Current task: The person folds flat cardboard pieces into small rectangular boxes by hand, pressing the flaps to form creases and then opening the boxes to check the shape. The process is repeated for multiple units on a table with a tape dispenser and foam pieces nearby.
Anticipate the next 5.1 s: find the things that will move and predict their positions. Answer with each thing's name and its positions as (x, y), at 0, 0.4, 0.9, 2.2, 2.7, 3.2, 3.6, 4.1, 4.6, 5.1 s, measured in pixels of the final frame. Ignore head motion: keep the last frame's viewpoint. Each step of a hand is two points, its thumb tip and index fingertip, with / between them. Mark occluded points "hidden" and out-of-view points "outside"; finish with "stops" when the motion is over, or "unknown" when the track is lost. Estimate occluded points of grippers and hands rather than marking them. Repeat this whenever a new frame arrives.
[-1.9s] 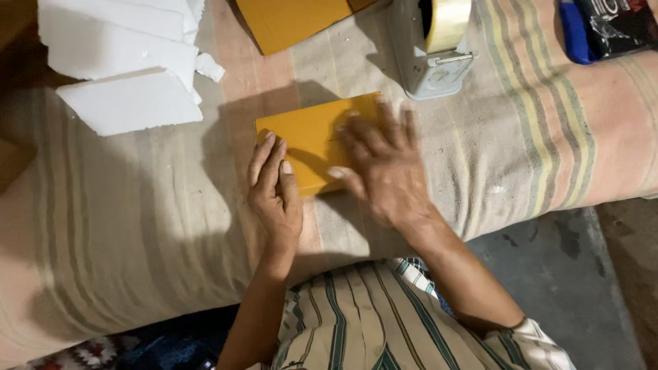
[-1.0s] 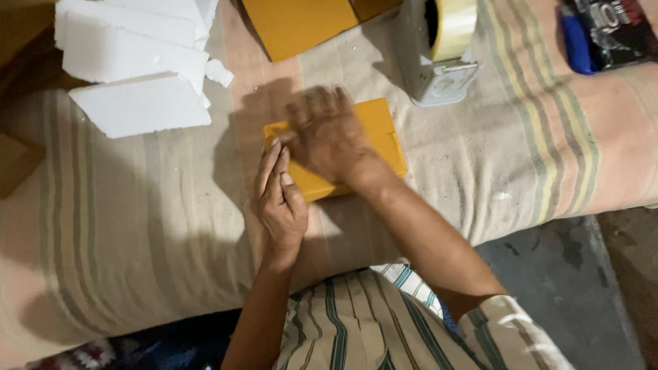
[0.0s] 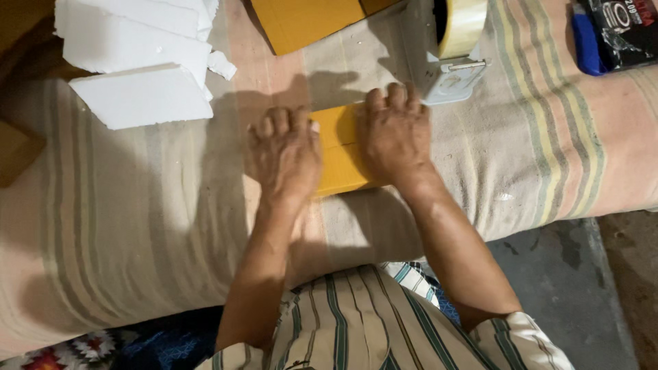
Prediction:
left hand: (317, 126)/(301, 110) (306, 125)/(286, 111) (311, 139)/(275, 111) (307, 136)/(282, 116) (307, 136)/(282, 117) (303, 135)/(283, 117) (313, 137)/(283, 117) (310, 136)/(284, 116) (322, 154)/(286, 120) (291, 148)/(282, 138)
right hand: (359, 112)/(378, 94) (364, 115)/(384, 74) (337, 131)/(387, 86) (357, 117)/(377, 107) (358, 123)/(380, 110) (357, 115)/(378, 108) (337, 130)/(377, 106) (341, 128)/(376, 106) (364, 126)/(382, 95) (379, 135)/(385, 125)

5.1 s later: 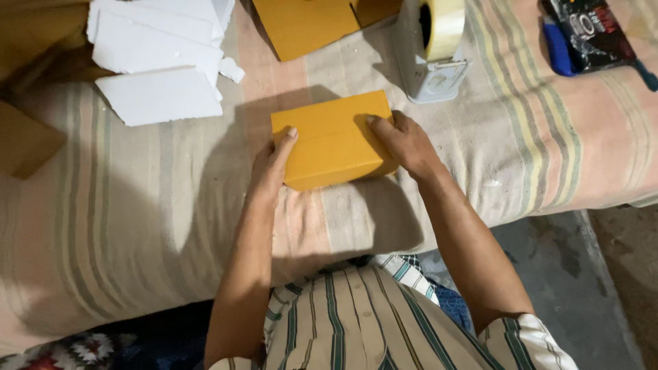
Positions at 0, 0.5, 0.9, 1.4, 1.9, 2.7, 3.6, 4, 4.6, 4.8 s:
yellow cardboard box: (334, 141) (342, 147) (342, 145) (341, 145) (346, 147) (342, 154) (336, 150) (335, 155) (339, 150) (339, 149)
left hand: (293, 131)/(284, 127) (311, 199)/(302, 137) (310, 163)/(300, 142) (313, 157)/(288, 109) (291, 169)/(283, 129) (353, 116)/(338, 115) (322, 129)/(310, 128) (320, 120)/(312, 122) (336, 197)/(329, 138) (324, 193)/(311, 136)
right hand: (372, 119)/(379, 115) (387, 176)/(375, 127) (382, 149)/(384, 131) (382, 139)/(394, 91) (289, 153)/(292, 119) (364, 131)/(380, 106) (350, 122)/(365, 104) (332, 118)/(342, 117) (341, 191)/(349, 118) (362, 185)/(364, 112)

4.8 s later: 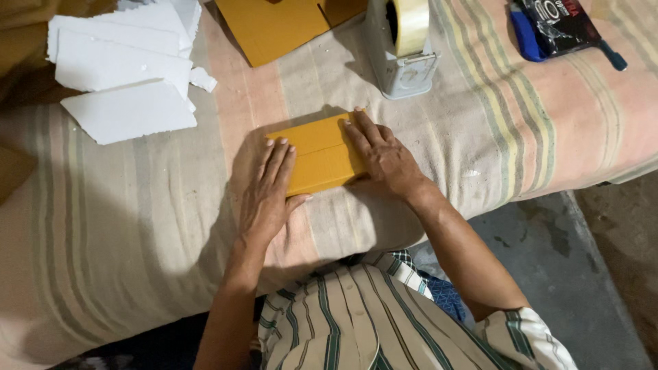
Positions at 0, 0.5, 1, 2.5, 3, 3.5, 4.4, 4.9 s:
left hand: (310, 199)/(292, 143) (312, 192)/(298, 147) (299, 146)/(286, 123) (292, 129)/(286, 127) (323, 206)/(316, 146) (322, 202)/(311, 140) (321, 195)/(306, 136) (314, 154)/(298, 125)
right hand: (348, 188)/(343, 115) (356, 177)/(341, 125) (338, 143)/(347, 110) (334, 117)/(344, 115) (322, 199)/(318, 126) (328, 190)/(325, 126) (328, 196)/(325, 124) (320, 149)/(326, 116)

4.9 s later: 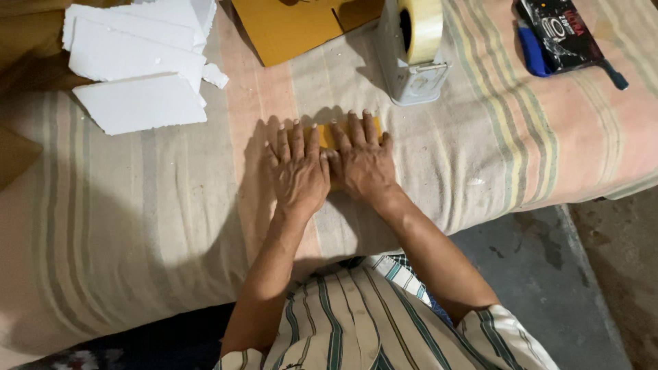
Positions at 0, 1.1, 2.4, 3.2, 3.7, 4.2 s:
left hand: (324, 157)/(310, 128) (316, 127)/(307, 131) (331, 156)/(322, 129) (311, 122)/(300, 127) (326, 200)/(313, 140) (329, 158)/(317, 130)
right hand: (331, 152)/(339, 120) (331, 123)/(341, 123) (339, 189)/(346, 136) (339, 122)/(357, 123) (329, 201)/(336, 125) (335, 156)/(344, 120)

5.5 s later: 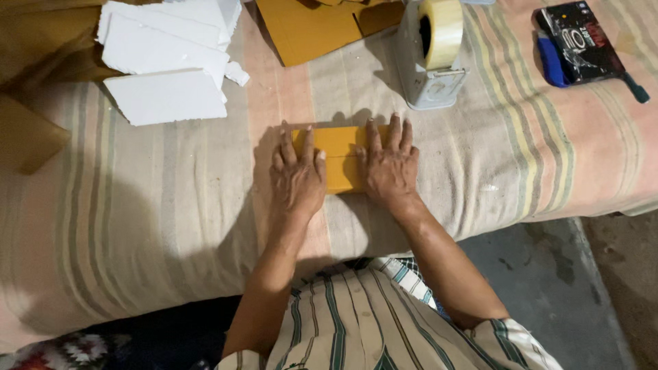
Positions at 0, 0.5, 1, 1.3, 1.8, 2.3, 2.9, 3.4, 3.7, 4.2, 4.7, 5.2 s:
yellow cardboard box: (343, 159) (345, 159) (343, 158) (344, 159) (339, 161) (344, 161) (347, 161) (344, 159) (345, 158) (341, 162) (258, 118) hidden
left hand: (324, 155)/(308, 128) (329, 149)/(315, 122) (319, 146)/(290, 121) (319, 148)/(297, 123) (314, 154)/(296, 132) (322, 140)/(319, 124) (345, 205)/(336, 143) (322, 186)/(311, 149) (315, 158)/(288, 141) (307, 160)/(282, 149) (219, 143)/(214, 135) (206, 45)/(209, 48)
right hand: (358, 147)/(372, 118) (361, 150)/(372, 119) (368, 148)/(384, 116) (336, 155)/(346, 124) (355, 146)/(369, 116) (330, 133)/(336, 121) (352, 201)/(361, 131) (374, 194)/(369, 139) (371, 154)/(386, 126) (382, 155)/(400, 115) (396, 145)/(395, 126) (365, 169)/(377, 136)

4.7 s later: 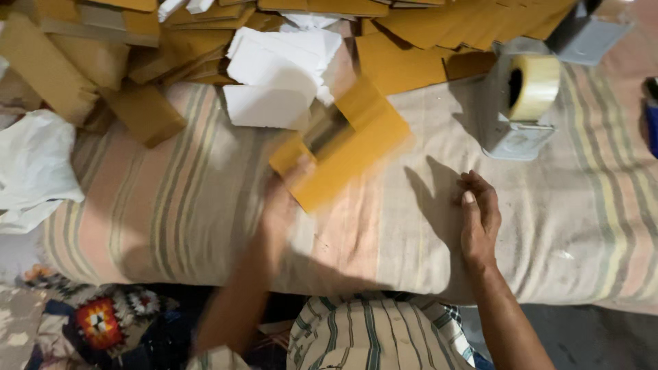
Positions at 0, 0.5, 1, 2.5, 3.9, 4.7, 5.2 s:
yellow cardboard box: (416, 61) (416, 61) (417, 65) (410, 164) (414, 167) (408, 166) hidden
left hand: (302, 159)/(298, 151) (312, 77)/(312, 79) (389, 69)/(390, 77) (336, 184)/(346, 163) (378, 172)/(373, 149) (368, 163)/(358, 135) (347, 198)/(334, 182)
right hand: (467, 194)/(469, 175) (431, 210)/(448, 181) (430, 210)/(446, 182) (485, 156)/(473, 132) (447, 186)/(449, 176) (387, 153)/(396, 120) unknown

